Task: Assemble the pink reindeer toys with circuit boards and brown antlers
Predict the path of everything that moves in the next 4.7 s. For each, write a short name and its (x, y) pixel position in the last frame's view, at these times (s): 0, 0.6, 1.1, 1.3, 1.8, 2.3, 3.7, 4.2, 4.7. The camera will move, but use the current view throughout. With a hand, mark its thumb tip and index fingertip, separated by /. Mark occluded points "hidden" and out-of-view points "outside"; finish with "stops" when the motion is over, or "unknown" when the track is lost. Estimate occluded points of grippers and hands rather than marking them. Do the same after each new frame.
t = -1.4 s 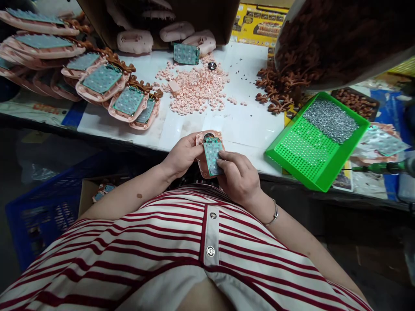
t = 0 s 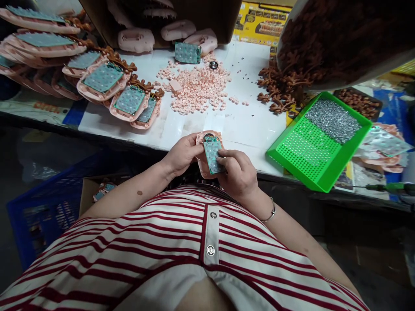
pink toy shell: (207, 155) (206, 154) (207, 153) (215, 148) (233, 144) (229, 143) stops
green circuit board with keypad: (213, 156) (208, 155) (208, 156) (216, 150) (233, 145) (229, 144) stops
left hand: (214, 148)/(218, 138) (213, 147)/(216, 141) (216, 149)/(220, 136) (226, 147)/(229, 132) (250, 149)/(249, 129) (244, 145)/(240, 131) (246, 144)/(239, 129) stops
right hand: (220, 163)/(214, 164) (207, 174)/(206, 162) (201, 171)/(208, 138) (207, 165)/(217, 136) (219, 162)/(238, 134) (230, 153)/(236, 126) (232, 146)/(232, 122) stops

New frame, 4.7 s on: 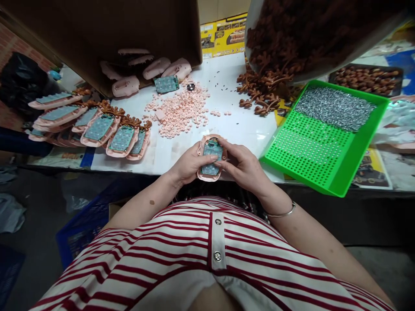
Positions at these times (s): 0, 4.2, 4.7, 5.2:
pink toy shell: (210, 158) (242, 158) stops
green circuit board with keypad: (211, 159) (242, 159) stops
left hand: (223, 158)/(220, 142) (259, 159)/(253, 146) (255, 160)/(254, 146) (255, 161)/(254, 146)
right hand: (215, 164)/(213, 138) (320, 184)/(317, 139) (303, 180)/(302, 138) (289, 178)/(282, 160)

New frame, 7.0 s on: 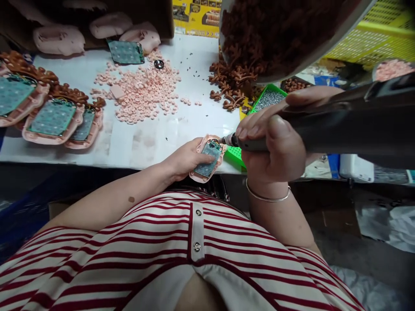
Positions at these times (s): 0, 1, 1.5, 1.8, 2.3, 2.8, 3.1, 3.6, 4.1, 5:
pink toy shell: (207, 159) (207, 159) (191, 152) (156, 136) (147, 138) (148, 136) (147, 138) (155, 145) (154, 145) (160, 149)
green circuit board with keypad: (207, 160) (207, 160) (191, 153) (156, 136) (148, 139) (148, 137) (147, 138) (156, 146) (154, 146) (161, 149)
electric screwdriver: (337, 124) (321, 99) (358, 191) (373, 236) stops
brown antler piece: hidden hidden hidden hidden (216, 86) (174, 139) (181, 142) (169, 114) (164, 115) (169, 124)
left hand: (220, 161)/(219, 146) (217, 161)/(216, 149) (201, 154)/(205, 141) (164, 138)/(169, 125) (153, 135)/(161, 127) (152, 135)/(160, 124) (154, 138)/(161, 126) (164, 146)/(170, 130) (163, 145)/(170, 133) (170, 152)/(173, 140)
right hand: (263, 125)/(235, 116) (237, 113)/(233, 102) (384, 187)/outside unknown

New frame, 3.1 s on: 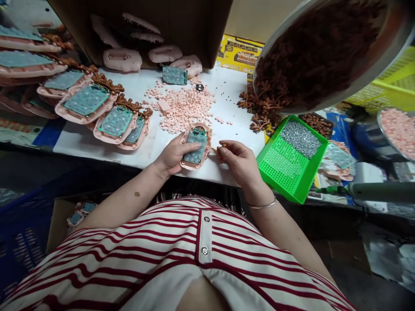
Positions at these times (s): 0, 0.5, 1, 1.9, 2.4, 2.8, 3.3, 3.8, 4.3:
pink toy shell: (195, 146) (200, 153) (200, 153) (203, 158) (204, 158) (202, 157) (201, 159) (144, 119) (48, 79)
green circuit board with keypad: (195, 146) (200, 154) (200, 154) (204, 158) (204, 158) (203, 157) (202, 158) (146, 116) (57, 78)
brown antler piece: (220, 154) (216, 128) (211, 129) (218, 137) (216, 136) (215, 134) (213, 137) (150, 85) (51, 42)
left hand: (206, 147)/(206, 138) (213, 155)/(211, 142) (213, 155)/(213, 145) (216, 161)/(213, 151) (214, 162)/(212, 150) (214, 159)/(215, 151) (213, 161)/(213, 152) (149, 120)/(139, 87) (62, 82)/(50, 56)
right hand: (220, 147)/(222, 143) (224, 135)/(226, 131) (219, 136)/(223, 132) (214, 134)/(217, 136) (212, 135)/(216, 137) (224, 130)/(216, 133) (221, 139)/(217, 142) (212, 150)/(212, 149) (211, 153)/(208, 152)

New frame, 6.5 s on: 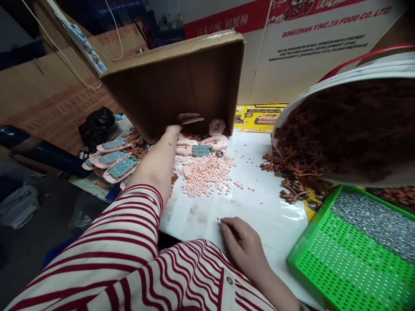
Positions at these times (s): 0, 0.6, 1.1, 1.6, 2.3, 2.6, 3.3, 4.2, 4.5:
pink toy shell: (190, 118) (195, 121) (197, 123) (190, 85) (215, 187) (244, 277) (207, 278) (168, 283) (159, 266)
green circuit board with keypad: hidden hidden hidden (194, 122) (231, 236) (215, 298) (244, 291) (220, 258) (224, 269)
small round black speaker: hidden hidden hidden hidden (237, 265) outside hidden (207, 251) (213, 262)
right hand: (225, 223)/(220, 224) (226, 224)/(220, 224) (224, 223)/(218, 222) (224, 221)/(216, 218) (245, 234)/(239, 212) (276, 307)/(268, 289) outside (221, 275)/(219, 234) (202, 291)/(202, 241)

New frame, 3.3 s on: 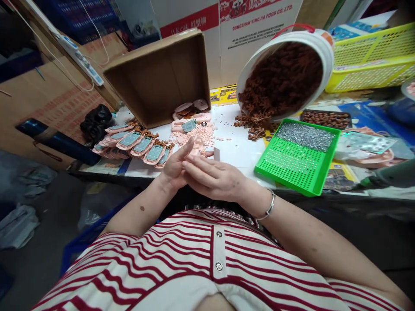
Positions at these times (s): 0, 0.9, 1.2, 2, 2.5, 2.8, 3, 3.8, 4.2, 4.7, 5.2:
pink toy shell: (198, 156) (176, 150) (171, 148) (174, 158) (177, 163) (184, 166) (193, 168) (198, 172) (201, 172) (204, 174) (207, 176)
green circuit board with keypad: (217, 155) (208, 167) (210, 168) (204, 181) (206, 169) (201, 196) (212, 189) (210, 188) (212, 185) (212, 185) (217, 187)
small round black speaker: hidden (200, 165) (204, 166) (216, 162) (226, 159) (217, 165) (213, 165) (205, 165) (206, 164) (211, 162) (211, 164)
left hand: (196, 138)/(213, 151) (167, 138)/(187, 124) (152, 131)/(180, 119) (152, 138)/(182, 128) (163, 164)/(187, 135) (171, 165)/(198, 143) (182, 164)/(206, 153) (194, 162)/(207, 159) (196, 162)/(207, 159) (197, 167)/(210, 160) (205, 167)/(213, 164)
right hand: (190, 182)/(178, 185) (210, 172)/(206, 157) (199, 177)/(196, 161) (196, 176)/(201, 162) (222, 165)/(226, 154) (221, 167)/(210, 159) (218, 167)/(207, 163) (212, 169)/(201, 163) (210, 168)/(207, 163) (215, 165)/(210, 160) (215, 167)/(212, 163)

